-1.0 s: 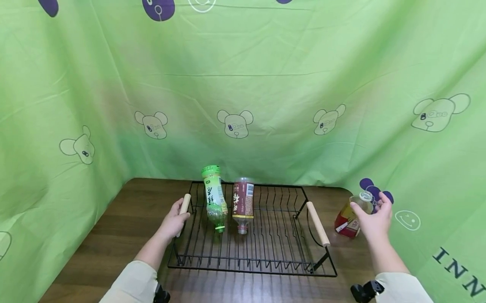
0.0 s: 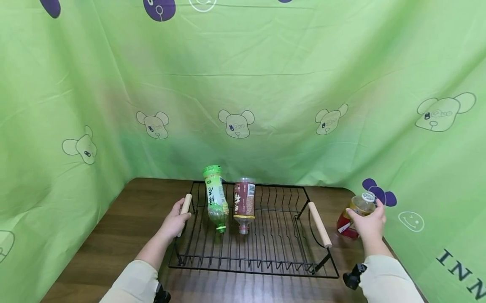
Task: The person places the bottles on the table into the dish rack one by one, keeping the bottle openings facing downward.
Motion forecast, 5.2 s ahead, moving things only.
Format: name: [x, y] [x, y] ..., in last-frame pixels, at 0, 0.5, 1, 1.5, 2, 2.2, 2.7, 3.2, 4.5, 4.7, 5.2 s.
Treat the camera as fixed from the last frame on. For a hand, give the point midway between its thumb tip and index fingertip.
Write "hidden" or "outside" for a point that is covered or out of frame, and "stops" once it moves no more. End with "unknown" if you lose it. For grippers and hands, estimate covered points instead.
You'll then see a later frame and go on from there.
yellow and red labeled plastic bottle: [355, 216] [355, 216] [355, 211] [353, 199] [343, 185] [335, 184] [313, 183] [291, 190] [261, 214] [257, 219] [253, 225]
left hand: [200, 205] [199, 206] [199, 205] [199, 205] [199, 205] [199, 206] [199, 205] [199, 205] [224, 196] [241, 198] [254, 200]
right hand: [377, 204] [375, 204] [377, 199] [377, 188] [367, 173] [359, 170] [337, 169] [311, 174] [271, 199] [264, 205] [258, 212]

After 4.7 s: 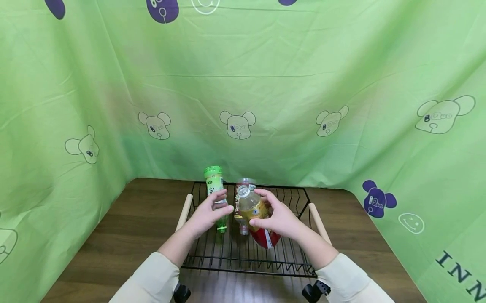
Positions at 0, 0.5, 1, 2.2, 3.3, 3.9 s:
yellow and red labeled plastic bottle: [258, 219] [254, 225] [252, 224] [238, 193] [254, 195] [258, 192]
left hand: [242, 198] [255, 201] [255, 209] [232, 189] [250, 206] [252, 204]
right hand: [265, 205] [258, 212] [258, 213] [277, 199] [286, 187] [288, 184]

